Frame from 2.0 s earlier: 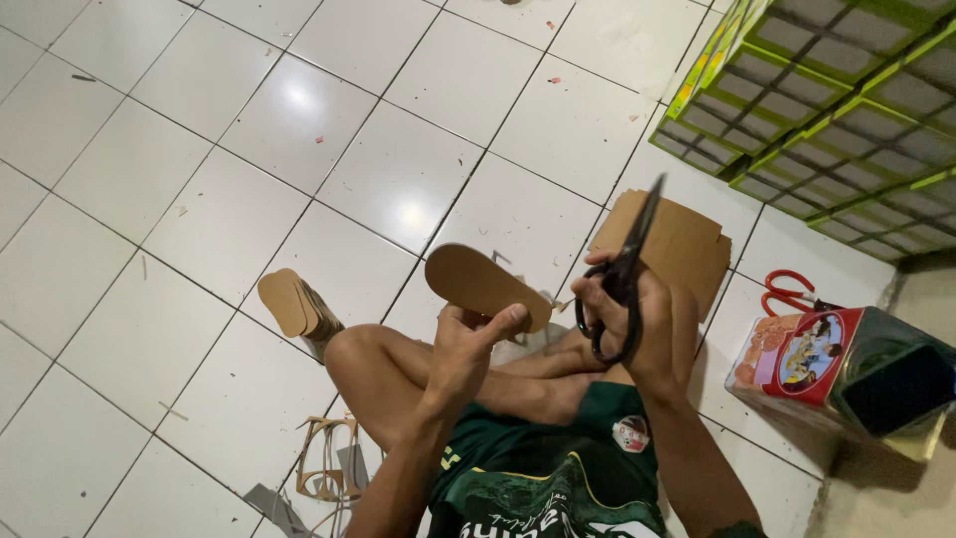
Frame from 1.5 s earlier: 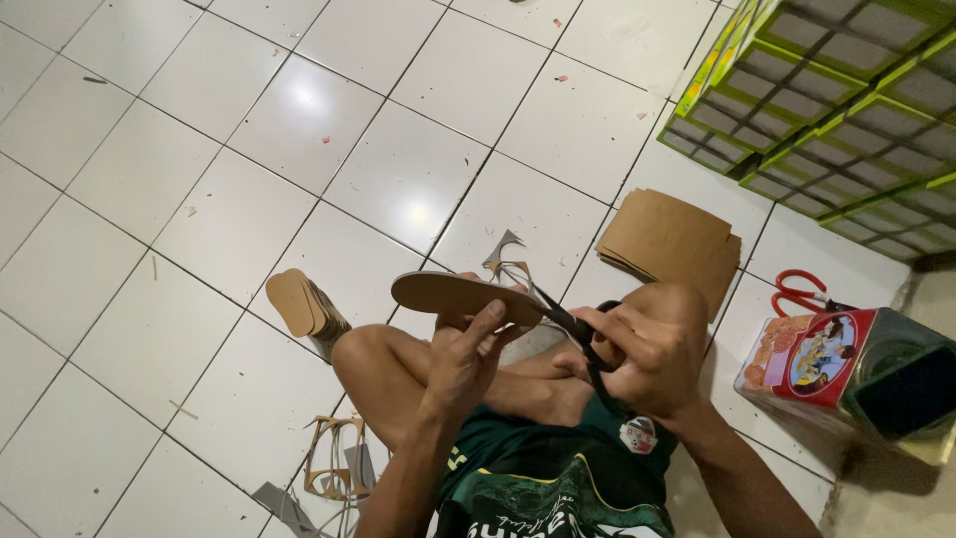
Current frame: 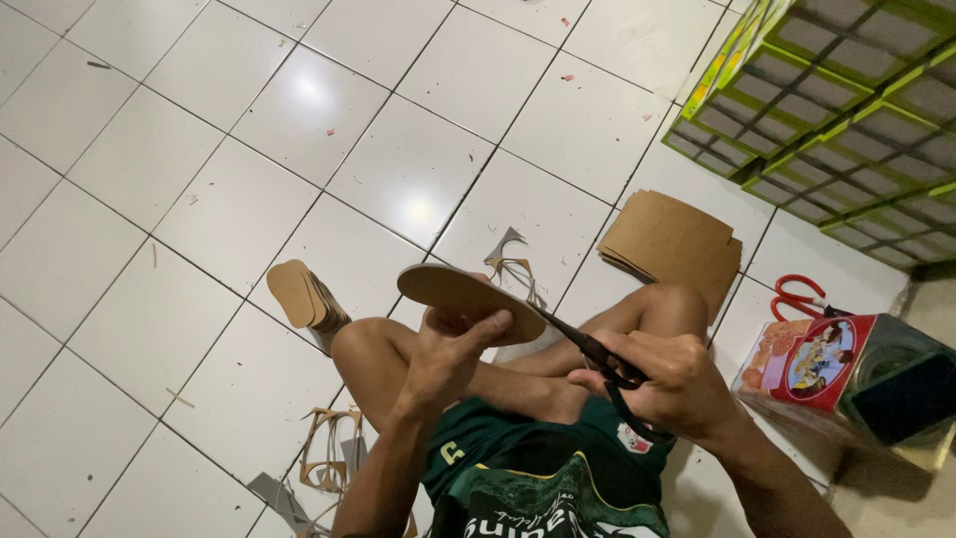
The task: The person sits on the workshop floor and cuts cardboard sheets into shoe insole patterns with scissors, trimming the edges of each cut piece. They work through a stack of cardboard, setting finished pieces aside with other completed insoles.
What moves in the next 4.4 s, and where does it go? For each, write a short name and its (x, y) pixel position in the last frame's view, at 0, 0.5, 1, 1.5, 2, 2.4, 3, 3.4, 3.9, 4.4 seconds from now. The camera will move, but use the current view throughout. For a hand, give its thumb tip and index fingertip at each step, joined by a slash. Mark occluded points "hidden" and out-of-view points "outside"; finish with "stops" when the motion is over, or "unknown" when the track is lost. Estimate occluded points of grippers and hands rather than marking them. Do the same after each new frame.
black scissors: (592, 351) (593, 323) (580, 332) (620, 313) (603, 311) (585, 317) (591, 352) (592, 354) (597, 360) (634, 323)
cardboard insole: (471, 302) (469, 290) (475, 295) (465, 277) (541, 346) (552, 351) (541, 355) (539, 353) (520, 351) (522, 319)
left hand: (502, 317)/(499, 289) (499, 299)/(509, 279) (503, 304)/(513, 287) (498, 290)/(497, 275) (527, 330)/(529, 306) (544, 321)/(534, 300) (534, 329)/(537, 317) (534, 333)/(536, 317) (529, 339)/(533, 317) (495, 287)/(489, 262)
right hand: (578, 384)/(595, 338) (566, 351)/(591, 311) (556, 366)/(585, 317) (592, 327)/(600, 310) (566, 342)/(567, 313) (565, 343)/(560, 308) (585, 373)/(595, 338) (586, 376)/(596, 342) (602, 386)/(598, 356) (609, 333)/(625, 306)

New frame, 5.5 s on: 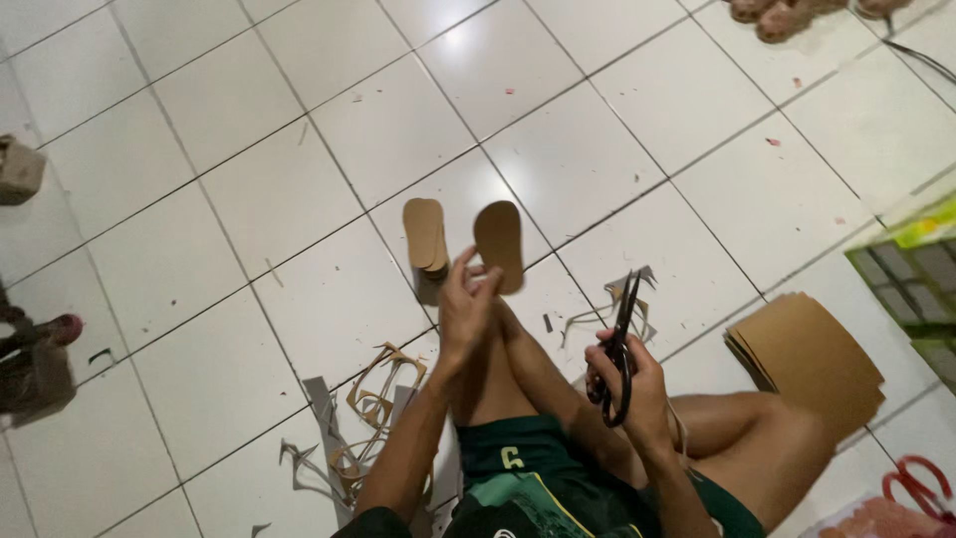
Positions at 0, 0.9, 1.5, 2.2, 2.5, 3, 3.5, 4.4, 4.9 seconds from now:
black scissors: (618, 347) (590, 375) (628, 433) (729, 499) (741, 493) (748, 495) (702, 423) (730, 465) (730, 435)
cardboard insole: (499, 247) (424, 228) stops
cardboard sheet with traced outlines: (807, 363) (807, 363) (807, 363) (807, 363) (808, 362) (865, 355) (683, 340) (685, 381) (683, 348)
left hand: (500, 262)/(481, 241) (462, 252)/(394, 208) (669, 376)/(709, 358) (806, 349)/(771, 308) (794, 344)/(771, 299) (845, 351)/(844, 319) (618, 328)/(602, 295) (651, 413)/(653, 384) (631, 364)/(631, 349)
right hand: (588, 346)/(595, 333) (561, 368)/(566, 361) (602, 379)/(603, 370) (718, 461)/(713, 461) (730, 457)/(725, 456) (756, 453)/(739, 444) (721, 366)/(699, 349) (726, 400)/(730, 367) (717, 377)/(716, 364)

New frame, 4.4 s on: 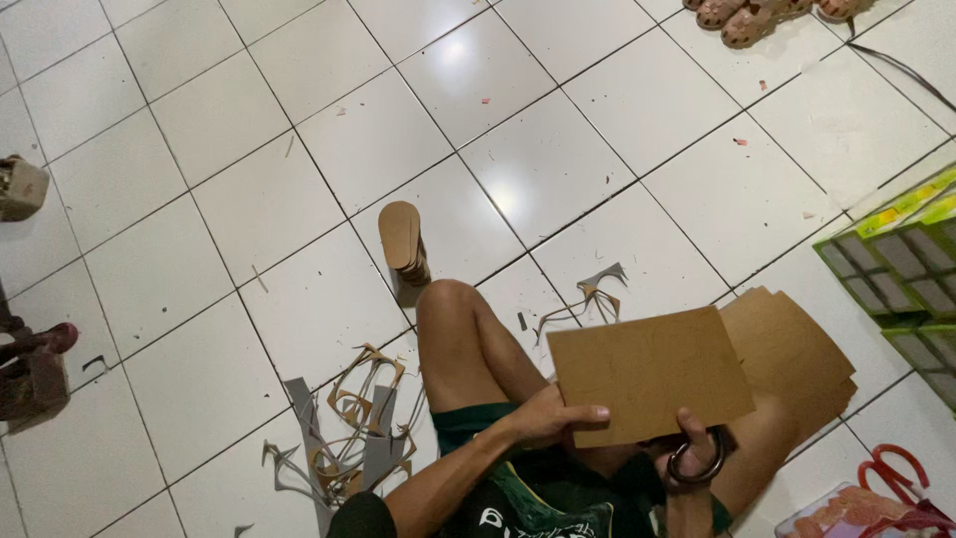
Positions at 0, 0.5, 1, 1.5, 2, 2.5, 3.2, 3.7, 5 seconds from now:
black scissors: (690, 456) (686, 424) (690, 421) (686, 420) (684, 418) (676, 417) stops
cardboard sheet with traced outlines: (650, 375) (646, 341) (648, 332) (659, 326) (660, 324) (649, 323) (642, 319) stops
left hand: (611, 405)/(619, 379) (591, 357)/(595, 345) (561, 319)/(574, 313) (587, 305)/(591, 301) (536, 280)/(538, 250) (580, 325)/(583, 301) (573, 317)/(574, 296) (568, 319)/(571, 298) (574, 324)/(568, 305)
right hand: (685, 391)/(691, 359) (673, 367)/(673, 356) (682, 363)/(679, 363) (689, 359)/(690, 375) (686, 365)/(687, 349) (676, 366)/(690, 344) (658, 361)/(666, 348) (661, 360)/(664, 342) (669, 353)/(670, 351)

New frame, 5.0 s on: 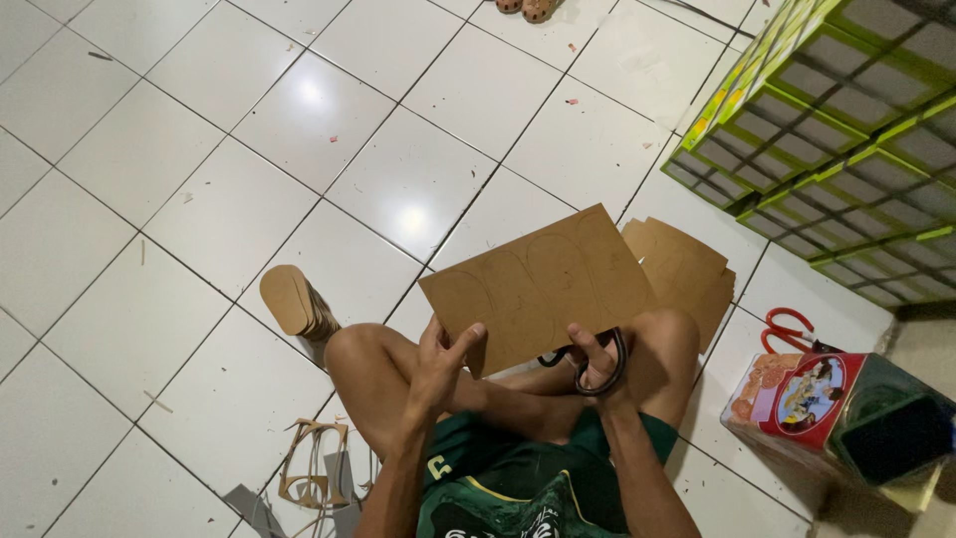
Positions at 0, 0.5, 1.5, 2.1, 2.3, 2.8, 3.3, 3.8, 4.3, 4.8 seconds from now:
black scissors: (595, 363) (596, 362) (580, 363) (526, 346) (521, 369) (541, 369) (537, 361) (537, 362) stops
cardboard sheet with traced outlines: (538, 290) (539, 289) (524, 301) (443, 232) (455, 234) (527, 229) (539, 246) (538, 256) (542, 272) (534, 279)
left hand: (482, 321)/(475, 304) (485, 326)/(477, 302) (474, 332)/(469, 314) (410, 276)/(406, 259) (427, 271)/(421, 254) (475, 280)/(467, 264) (485, 299)/(478, 277) (487, 300)/(481, 280) (497, 316)/(488, 287) (495, 307)/(481, 280)
right hand: (571, 313)/(573, 310) (574, 313)/(576, 302) (581, 321)/(576, 312) (503, 338)/(509, 312) (504, 365)/(494, 361) (521, 373)/(518, 346) (520, 369)/(516, 334) (527, 370)/(528, 366) (526, 370)/(523, 361) (530, 377)/(526, 370)

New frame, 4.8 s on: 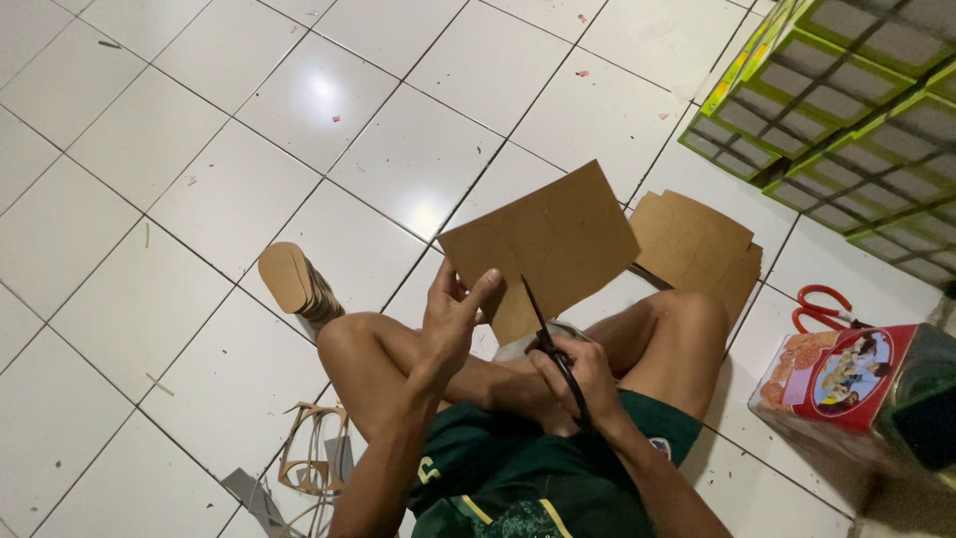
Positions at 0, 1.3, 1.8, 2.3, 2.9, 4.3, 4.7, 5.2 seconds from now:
black scissors: (550, 347) (561, 346) (561, 347) (559, 342) (560, 341) (562, 345) (561, 347) (560, 317)
cardboard sheet with traced outlines: (541, 248) (574, 274) (578, 287) (582, 296) (576, 315) (535, 334) (532, 335) (511, 292)
left hand: (498, 277)/(485, 251) (509, 288)/(507, 280) (517, 296)/(516, 282) (517, 296)/(518, 285) (524, 307)/(521, 299) (530, 304)/(528, 306) (533, 305)/(524, 314) (491, 301)/(491, 248)
right hand: (538, 355)/(534, 348) (543, 357)/(545, 347) (544, 349)/(541, 342) (544, 349)/(541, 350) (549, 350)/(550, 357) (549, 355)/(550, 357) (550, 359)/(547, 357) (543, 326)/(547, 330)

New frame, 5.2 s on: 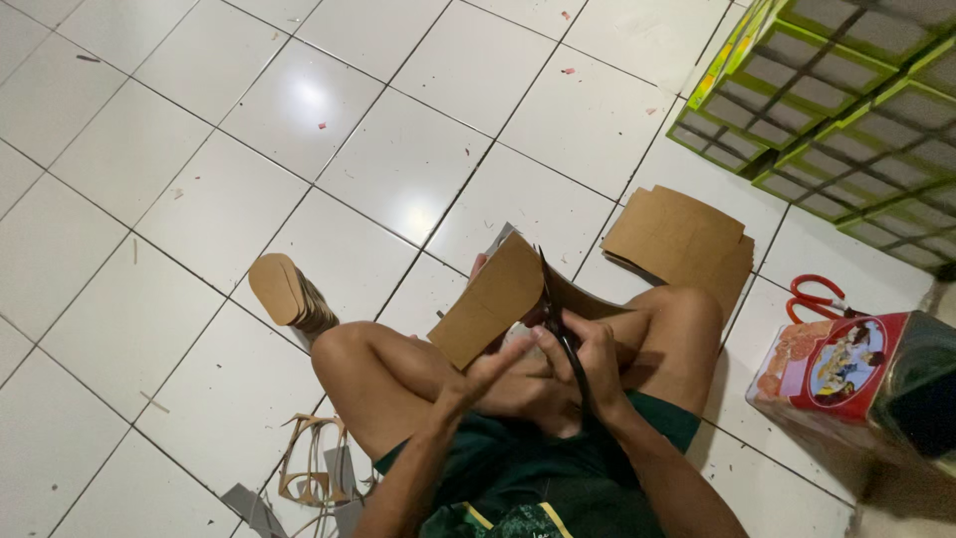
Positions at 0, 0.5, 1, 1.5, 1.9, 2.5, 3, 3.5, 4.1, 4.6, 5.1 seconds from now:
cardboard sheet with traced outlines: (503, 296) (486, 298) (483, 301) (476, 302) (468, 291) (472, 297) (470, 295) (473, 288) (467, 283) (466, 277) (464, 269)
left hand: (483, 306)/(481, 252) (497, 291)/(473, 255) (505, 299)/(481, 257) (504, 303)/(488, 258) (492, 289)/(485, 254) (510, 298)/(518, 293) (502, 299)/(510, 292) (503, 292)/(512, 292) (498, 296)/(506, 289) stops
right hand: (537, 329)/(541, 332) (523, 324)/(526, 323) (526, 320)/(530, 327) (532, 326)/(534, 335) (526, 325)/(525, 321) (531, 321)/(530, 319) (536, 330)/(529, 327) (530, 322)/(525, 320) (534, 331)/(531, 335) (537, 338)/(526, 330) (537, 344)/(529, 339)

